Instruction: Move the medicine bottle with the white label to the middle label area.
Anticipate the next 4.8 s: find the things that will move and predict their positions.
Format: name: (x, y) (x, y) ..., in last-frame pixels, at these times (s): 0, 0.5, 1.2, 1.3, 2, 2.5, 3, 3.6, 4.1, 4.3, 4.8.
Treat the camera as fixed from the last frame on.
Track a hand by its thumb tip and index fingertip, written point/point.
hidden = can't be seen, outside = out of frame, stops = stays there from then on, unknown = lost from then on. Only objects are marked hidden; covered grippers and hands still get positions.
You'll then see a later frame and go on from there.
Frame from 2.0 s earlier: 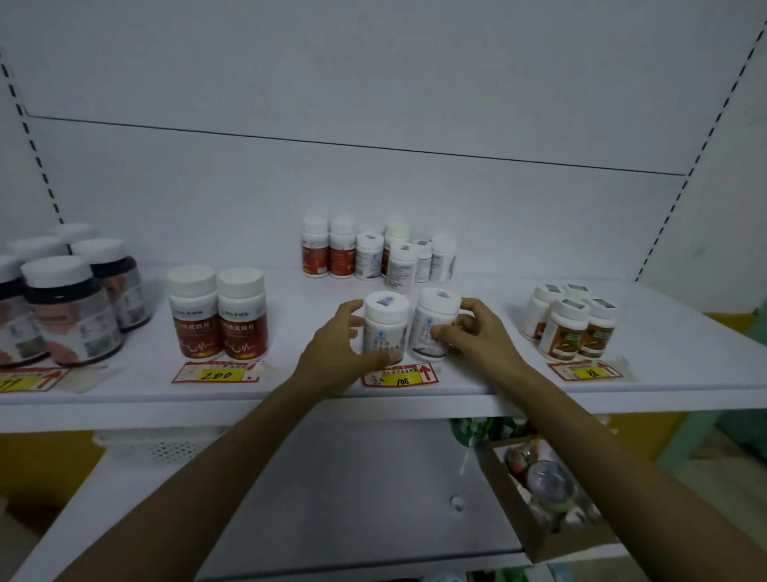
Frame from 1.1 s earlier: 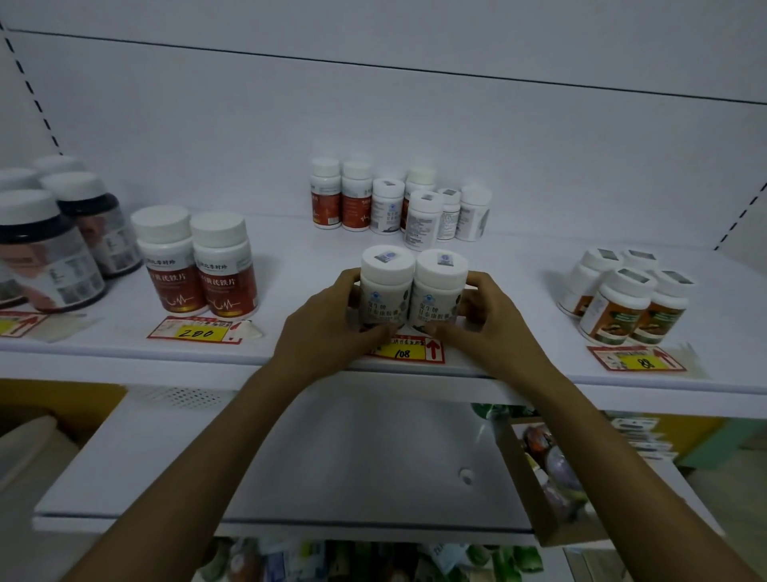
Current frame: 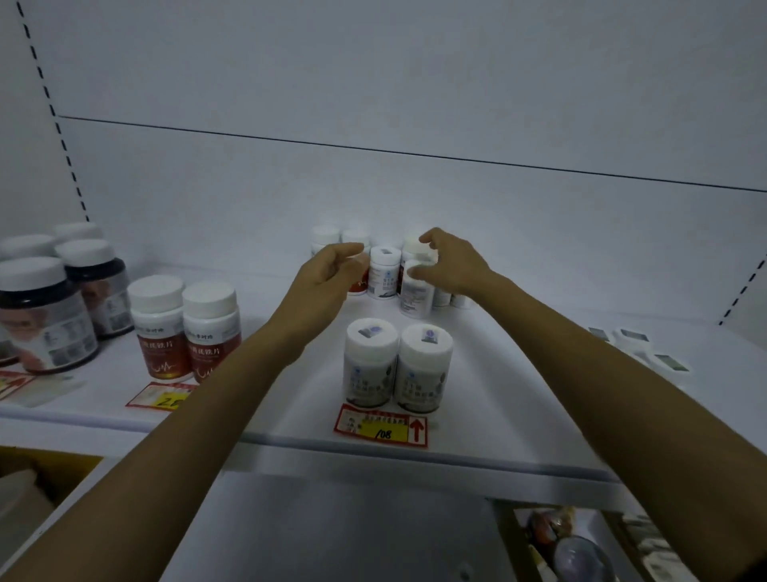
white-label medicine bottle: (416, 290) (412, 291) (390, 241) (397, 226) (494, 266) (450, 274) (404, 252) (371, 307) (382, 310) stops
left hand: (361, 251)/(364, 243) (363, 264)/(368, 254) (405, 247)/(385, 208) (424, 253)/(396, 193) (477, 299)/(467, 267) (449, 319)/(414, 250) (388, 285)/(414, 246) (369, 368)/(327, 296) (368, 372)/(359, 335) (336, 334)/(346, 318) (330, 272)/(344, 278)
right hand: (410, 267)/(421, 238) (403, 282)/(413, 259) (383, 207)/(399, 201) (391, 179)/(406, 183) (561, 305)/(532, 272) (514, 266)/(461, 247) (397, 199)/(388, 223) (350, 317)/(346, 297) (353, 301)/(352, 305) (361, 278)/(364, 280) (368, 257)/(372, 239)

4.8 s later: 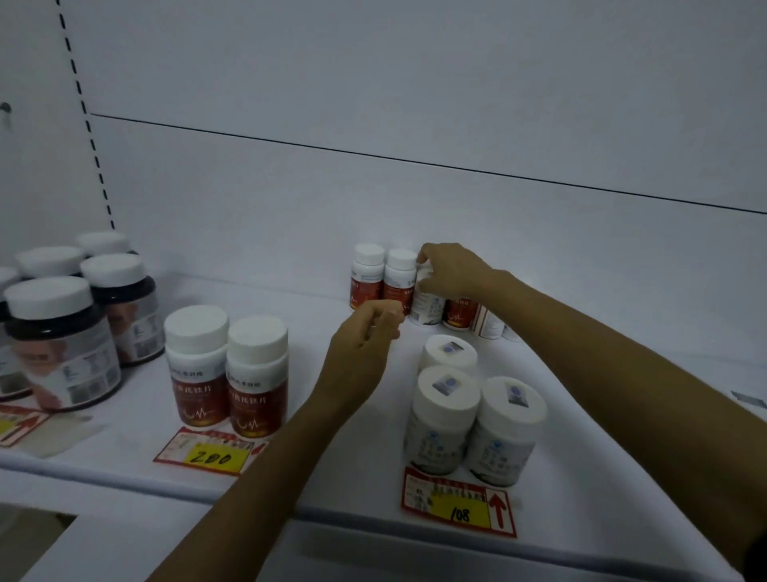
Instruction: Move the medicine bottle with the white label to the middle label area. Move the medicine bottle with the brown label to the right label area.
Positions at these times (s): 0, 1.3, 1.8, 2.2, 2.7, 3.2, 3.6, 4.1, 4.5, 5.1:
white-label medicine bottle: (429, 295) (519, 404) (390, 542) (574, 430) (544, 354) (499, 367) (494, 371) stops
brown-label medicine bottle: (489, 322) (489, 322) (489, 322) (489, 322) (489, 322) (489, 322) (489, 322) (495, 319) (559, 303) outside
left hand: (390, 306)/(402, 311) (482, 447)/(429, 361) outside/(331, 497) (523, 578)/(433, 423) (587, 419)/(526, 355) (556, 402)/(499, 378) (557, 340)/(517, 308) (549, 305)/(522, 276) (587, 298)/(551, 261) outside
right hand: (420, 282)/(422, 261) (529, 292)/(478, 270) (417, 363)/(375, 333) (604, 330)/(551, 304) (527, 329)/(519, 309) (481, 347)/(479, 345) (501, 304)/(496, 276) (495, 304)/(491, 286) (564, 271)/(564, 262) outside

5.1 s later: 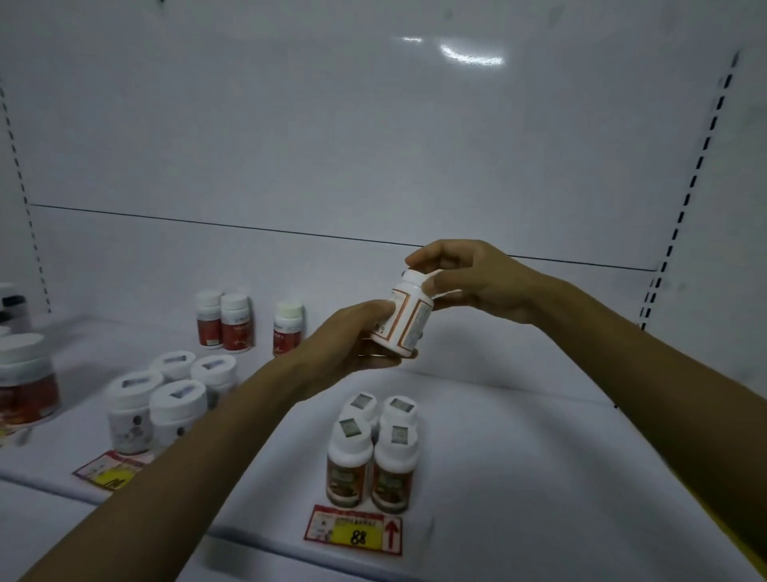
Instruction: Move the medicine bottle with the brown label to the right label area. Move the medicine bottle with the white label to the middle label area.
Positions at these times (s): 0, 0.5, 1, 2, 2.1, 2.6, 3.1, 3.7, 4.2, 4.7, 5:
brown-label medicine bottle: (405, 313) (388, 298) (393, 288) (373, 388) stops
white-label medicine bottle: (331, 347) (331, 347) (331, 347) (331, 347) (331, 347) (331, 347) (331, 347) (331, 347) (331, 347) (322, 344) (282, 313)
left hand: (392, 307)/(406, 312) (399, 309)/(371, 281) (371, 298)/(382, 292) (332, 375)/(360, 382) (326, 371)/(356, 379) (333, 371)/(370, 375) (342, 375)/(378, 379) (282, 368)/(286, 337) (271, 329)/(281, 308) (268, 325)/(277, 309) (272, 322)/(281, 289)
right hand: (421, 289)/(407, 268) (404, 287)/(395, 290) (408, 272)/(395, 275) (381, 360)/(367, 387) (398, 350)/(372, 379) (434, 392)/(407, 397) (432, 394)/(386, 405) (348, 326)/(371, 323) (305, 322)/(340, 305) (307, 328)/(339, 317) (267, 289)/(289, 297)

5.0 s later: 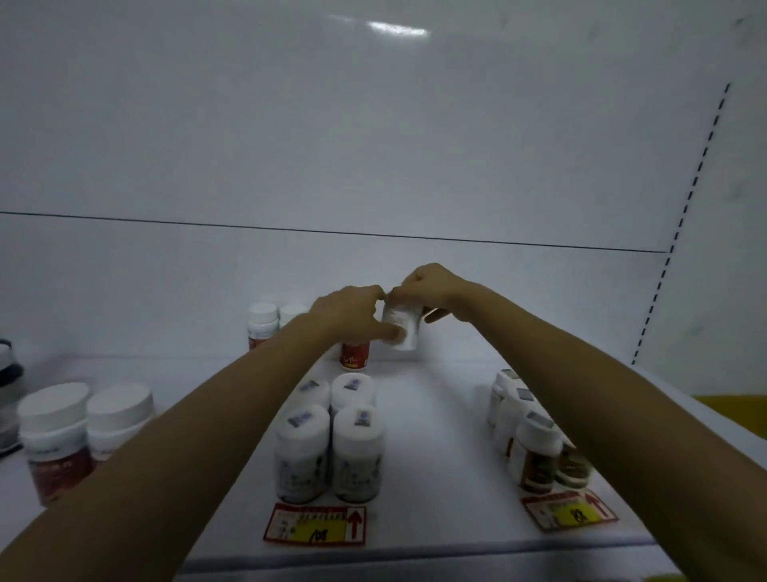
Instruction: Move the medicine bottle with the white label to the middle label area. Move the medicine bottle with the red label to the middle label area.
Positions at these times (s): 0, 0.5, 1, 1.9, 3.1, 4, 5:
white-label medicine bottle: (403, 320) (431, 317) (423, 341) (365, 324) (316, 368) (313, 376) (313, 376)
red-label medicine bottle: (355, 352) (355, 352) (355, 352) (355, 352) (355, 352) (354, 339) (359, 417)
left hand: (405, 331)/(385, 296) (448, 335)/(408, 293) (399, 346)/(431, 355) (321, 331)/(371, 342) (269, 354)/(322, 362) (282, 327)/(289, 339) (387, 461)/(337, 376)
right hand: (388, 297)/(401, 304) (430, 279)/(423, 288) (426, 245)/(402, 290) (374, 227)/(365, 257) (303, 340)/(315, 355) (344, 313)/(363, 300) (376, 354)/(394, 335)

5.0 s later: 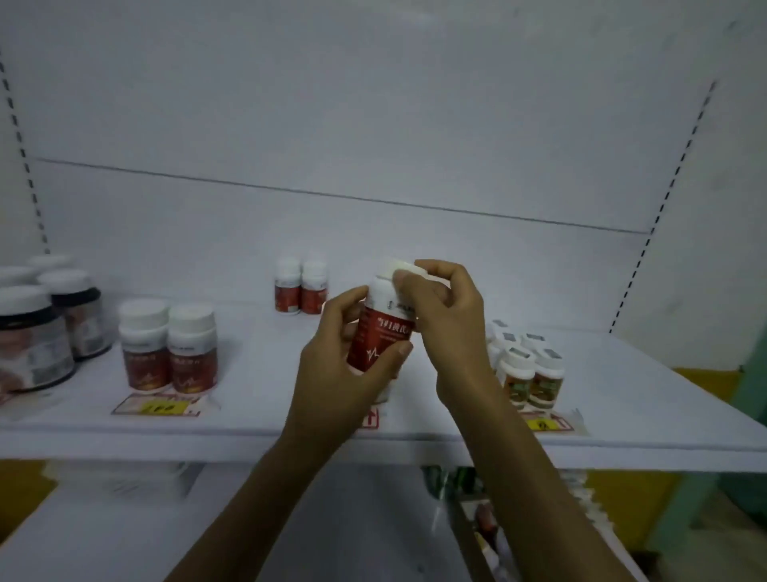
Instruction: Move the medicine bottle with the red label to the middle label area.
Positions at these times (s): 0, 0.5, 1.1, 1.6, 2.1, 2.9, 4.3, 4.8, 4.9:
red-label medicine bottle: (385, 322) (275, 454) (181, 370) (199, 392) (171, 384) (174, 232) (191, 303) stops
left hand: (409, 338)/(373, 285) (283, 498)/(267, 442) (148, 414)/(178, 366) (164, 440)/(194, 384) (158, 444)/(141, 370) (150, 343)/(124, 291) (153, 342)/(138, 293) (149, 233)/(156, 205) (192, 229)/(200, 205)
right hand: (403, 271)/(415, 262) (324, 405)/(318, 392) (183, 396)/(194, 375) (186, 419)/(203, 398) (209, 363)/(236, 355) (156, 206)/(183, 199) (177, 271)/(184, 269) (226, 242)/(231, 240) (242, 241)/(251, 236)

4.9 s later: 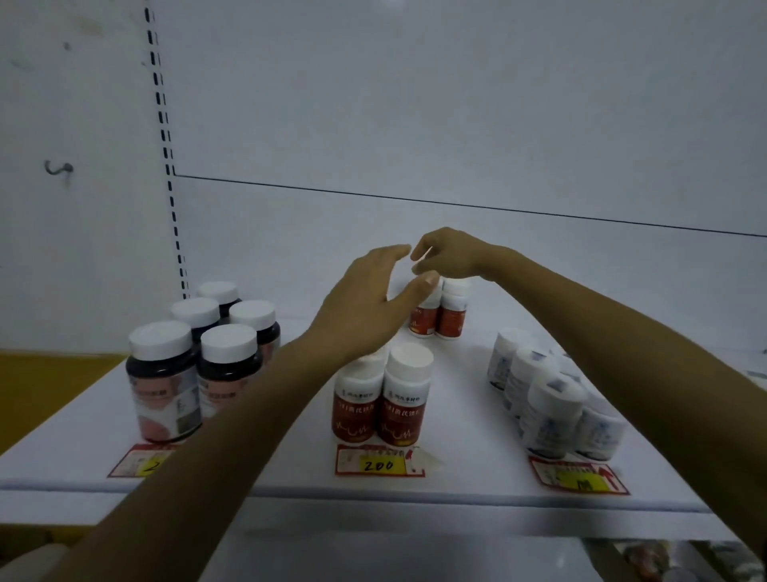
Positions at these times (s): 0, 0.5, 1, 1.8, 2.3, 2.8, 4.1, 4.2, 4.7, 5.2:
red-label medicine bottle: (424, 312) (424, 312) (424, 309) (433, 227) (433, 241) (406, 330) (415, 340) stops
left hand: (431, 269)/(410, 235) (438, 286)/(417, 251) (432, 291)/(413, 257) (439, 236)/(430, 223) (444, 248)/(421, 225) (381, 311)/(379, 316) (421, 329)/(405, 304) (422, 329)/(410, 308) (429, 313)/(419, 297) (444, 291)/(434, 274)
right hand: (412, 268)/(412, 260) (415, 296)/(410, 273) (410, 293)/(405, 279) (439, 190)/(428, 169) (438, 208)/(428, 191) (406, 335)/(395, 319) (414, 308)/(401, 311) (419, 298)/(406, 300) (444, 286)/(446, 263) (439, 295)/(441, 279)

